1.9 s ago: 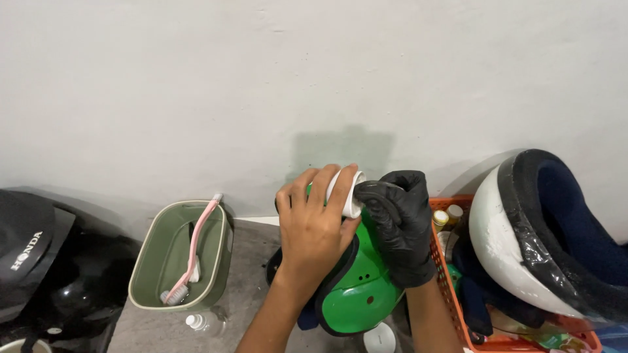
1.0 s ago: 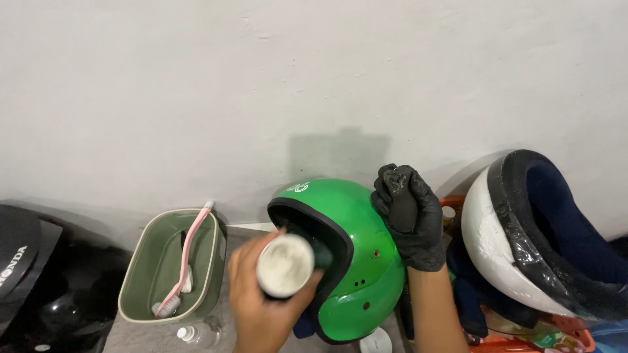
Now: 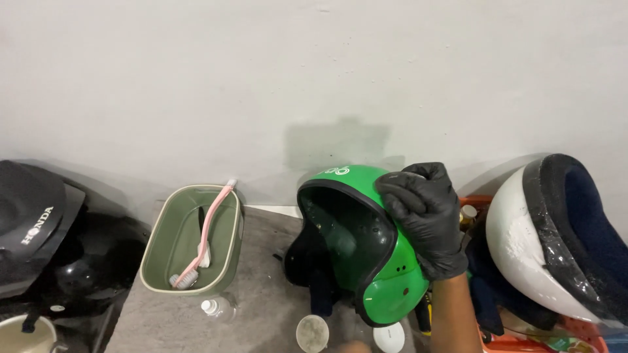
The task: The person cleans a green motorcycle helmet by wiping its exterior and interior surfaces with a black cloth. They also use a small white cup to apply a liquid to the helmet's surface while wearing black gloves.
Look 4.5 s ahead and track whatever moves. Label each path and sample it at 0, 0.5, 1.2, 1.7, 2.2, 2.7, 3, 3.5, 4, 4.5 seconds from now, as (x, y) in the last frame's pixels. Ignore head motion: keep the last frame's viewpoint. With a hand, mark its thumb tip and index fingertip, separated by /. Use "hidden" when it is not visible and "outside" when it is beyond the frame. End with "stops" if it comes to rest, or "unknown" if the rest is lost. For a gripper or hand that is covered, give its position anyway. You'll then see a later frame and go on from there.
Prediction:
green motorcycle helmet: (357, 245) (357, 245) (365, 242) (364, 242) (342, 239) (341, 236) (338, 235) (332, 240) (334, 238) (338, 240)
black polishing pad: (394, 184) (386, 190) (411, 179) (434, 188) (393, 195) (377, 237) (367, 257) (366, 224) (371, 232) (390, 211)
right hand: (384, 194)/(384, 184) (378, 198)/(378, 196) (414, 181)/(396, 181) (432, 194)/(418, 190) (400, 205)/(384, 195) (370, 243)/(369, 233) (367, 259)/(364, 248) (361, 228)/(363, 216) (369, 232)/(368, 231) (393, 224)/(417, 208)

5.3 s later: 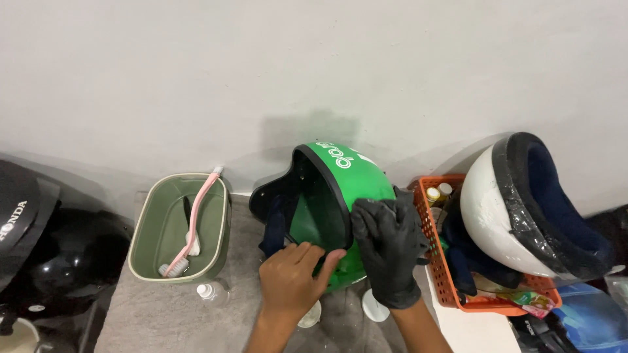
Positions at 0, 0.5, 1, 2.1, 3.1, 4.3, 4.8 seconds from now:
black polishing pad: (367, 209) (365, 202) (357, 229) (370, 208) (366, 207) (369, 224) (367, 224)
right hand: (359, 215)/(360, 204) (357, 208)/(367, 194) (352, 228)/(359, 221) (356, 209)/(366, 205) (356, 203)/(381, 179) (361, 223)/(366, 217) (358, 224)/(364, 220)

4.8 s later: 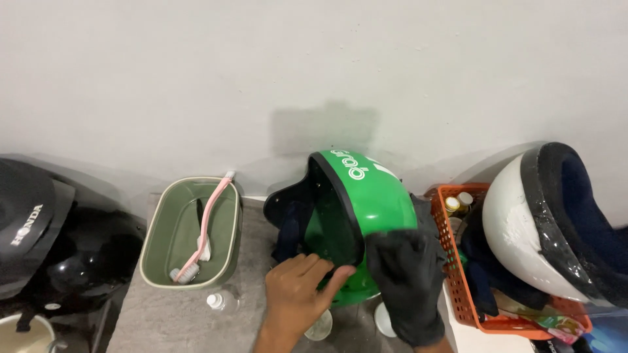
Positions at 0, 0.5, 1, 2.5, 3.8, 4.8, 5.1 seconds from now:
green motorcycle helmet: (345, 224) (339, 224) (336, 227) (342, 229) (363, 248) (357, 229) (357, 230)
black polishing pad: (382, 242) (365, 211) (338, 153) (348, 159) (413, 199) (384, 264) (388, 281)
left hand: (353, 268)/(325, 284) (353, 268)/(328, 279) (353, 264)/(324, 283) (348, 267)/(326, 277) (356, 308)/(315, 309) (356, 265)/(315, 285) (359, 266)/(317, 289)
right hand: (373, 242)/(379, 238) (358, 215)/(362, 215) (333, 152)/(350, 160) (336, 167)/(339, 164) (401, 198)/(404, 195) (383, 250)/(385, 246) (380, 276)/(386, 273)

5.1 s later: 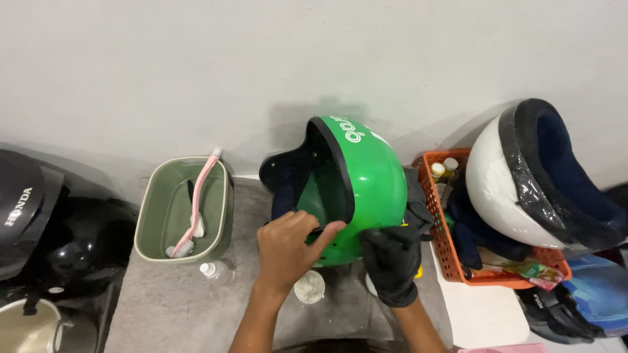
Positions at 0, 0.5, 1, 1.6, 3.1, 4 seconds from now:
green motorcycle helmet: (339, 189) (348, 211) (338, 194) (335, 194) (341, 201) (338, 194)
black polishing pad: (375, 240) (401, 223) (384, 192) (366, 178) (346, 213) (329, 236)
left hand: (342, 223)/(302, 246) (319, 215)/(296, 249) (318, 188)/(309, 216) (318, 188)/(310, 219) (349, 249)/(326, 214) (354, 259)/(325, 209)
right hand: (367, 236)/(373, 233) (397, 224)/(393, 221) (372, 187)/(381, 188) (363, 177)/(363, 175) (337, 213)/(352, 207) (330, 238)/(331, 224)

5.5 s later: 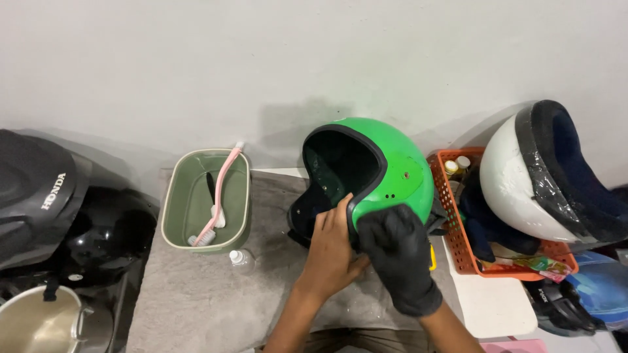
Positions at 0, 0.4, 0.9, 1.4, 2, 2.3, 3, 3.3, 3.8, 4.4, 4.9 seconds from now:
black polishing pad: (369, 227) (366, 212) (359, 232) (416, 231) (430, 200) (406, 162) (382, 147) (400, 151) (394, 144) (402, 193) (397, 177)
left hand: (374, 250)/(352, 197) (377, 249)/(350, 196) (363, 257)/(346, 198) (383, 258)/(337, 194) (376, 253)/(374, 223) (368, 256)/(366, 228) (370, 255)/(370, 228) (377, 253)/(380, 229) (372, 253)/(373, 226) (376, 253)/(367, 216) (376, 252)/(372, 222)
right hand: (365, 218)/(373, 231) (364, 212)/(376, 225) (355, 229)/(366, 233) (409, 234)/(411, 231) (420, 200)/(422, 197) (400, 160)/(418, 174) (374, 153)/(375, 148) (391, 157)/(392, 155) (390, 146)/(398, 149) (400, 187)/(410, 194) (392, 175)/(397, 177)

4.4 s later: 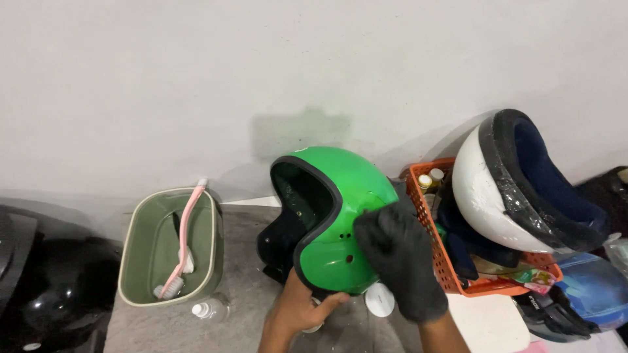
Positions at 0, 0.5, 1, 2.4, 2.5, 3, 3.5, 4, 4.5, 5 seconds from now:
green motorcycle helmet: (332, 220) (331, 220) (329, 220) (347, 214) (347, 214) (348, 218) (342, 209) (336, 218) stops
small white cup: (313, 328) (313, 328) (313, 328) (285, 324) (288, 322) (350, 330) (342, 269) (327, 278) (294, 337) (290, 326)
black polishing pad: (367, 226) (360, 209) (383, 246) (340, 318) (343, 313) hidden hidden hidden (383, 265) (379, 268)
left hand: (346, 293)/(335, 250) (346, 291)/(342, 256) (344, 312)/(315, 249) (304, 338)/(249, 304) (309, 336)/(253, 302) (365, 348)/(336, 298) (376, 284)/(323, 240) (365, 292)/(304, 249) (326, 343)/(273, 316) (318, 339)/(266, 302)
right hand: (364, 219)/(376, 225) (354, 207)/(360, 209) (370, 252)/(378, 239) outside (339, 352)/(372, 318) (379, 297)/(410, 265) (364, 335)/(347, 311) (374, 336)/(372, 339) (379, 271)/(371, 261) (370, 271)/(368, 262)

